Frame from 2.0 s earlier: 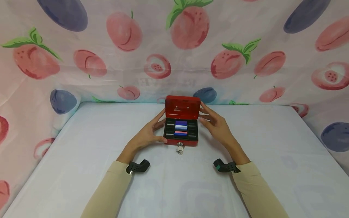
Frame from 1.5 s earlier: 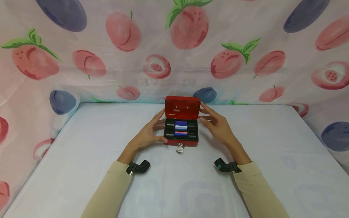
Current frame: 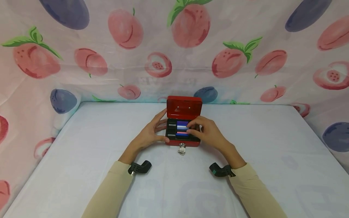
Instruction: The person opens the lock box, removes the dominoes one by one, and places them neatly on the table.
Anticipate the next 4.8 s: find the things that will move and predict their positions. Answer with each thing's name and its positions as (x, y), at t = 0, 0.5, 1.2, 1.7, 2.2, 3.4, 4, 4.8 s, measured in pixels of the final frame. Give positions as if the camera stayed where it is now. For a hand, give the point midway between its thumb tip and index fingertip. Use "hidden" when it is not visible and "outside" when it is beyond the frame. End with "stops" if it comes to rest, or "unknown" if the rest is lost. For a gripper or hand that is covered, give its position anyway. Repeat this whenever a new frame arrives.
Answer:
right hand: (188, 130) (187, 124) (184, 124) (183, 125) (183, 125) (183, 127) (183, 126) (185, 124)

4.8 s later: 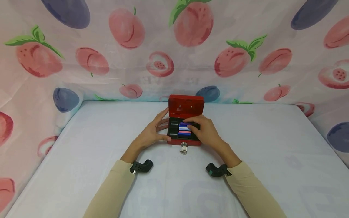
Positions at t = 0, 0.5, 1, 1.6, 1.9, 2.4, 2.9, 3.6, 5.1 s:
purple domino: (184, 124) (185, 123) (188, 120) (200, 116) (208, 115) (212, 119) (213, 123) stops
right hand: (187, 124) (187, 122) (191, 119) (202, 115) (210, 114) (214, 118) (215, 122) stops

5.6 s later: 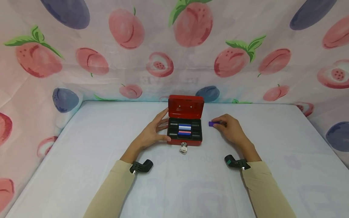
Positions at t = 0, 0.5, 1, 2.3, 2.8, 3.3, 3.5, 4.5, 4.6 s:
right hand: (214, 123) (214, 124) (215, 122) (201, 121) (192, 125) (188, 125) stops

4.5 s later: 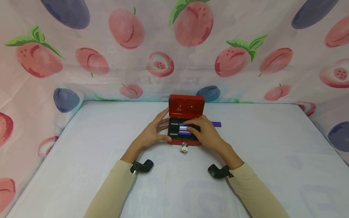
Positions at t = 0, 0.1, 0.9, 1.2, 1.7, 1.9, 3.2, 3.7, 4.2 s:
blue domino: (185, 125) (185, 125) (185, 125) (185, 125) (185, 125) (185, 125) (199, 117) (214, 114) (225, 113)
right hand: (186, 126) (186, 126) (187, 126) (187, 126) (188, 125) (188, 125) (202, 117) (216, 113) (227, 112)

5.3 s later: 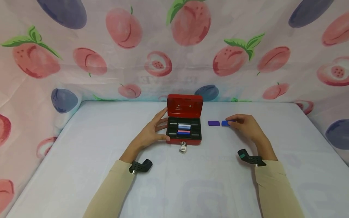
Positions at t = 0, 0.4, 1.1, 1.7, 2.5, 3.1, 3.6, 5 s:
right hand: (228, 121) (227, 121) (227, 121) (227, 121) (227, 121) (228, 120) (228, 110) (193, 121)

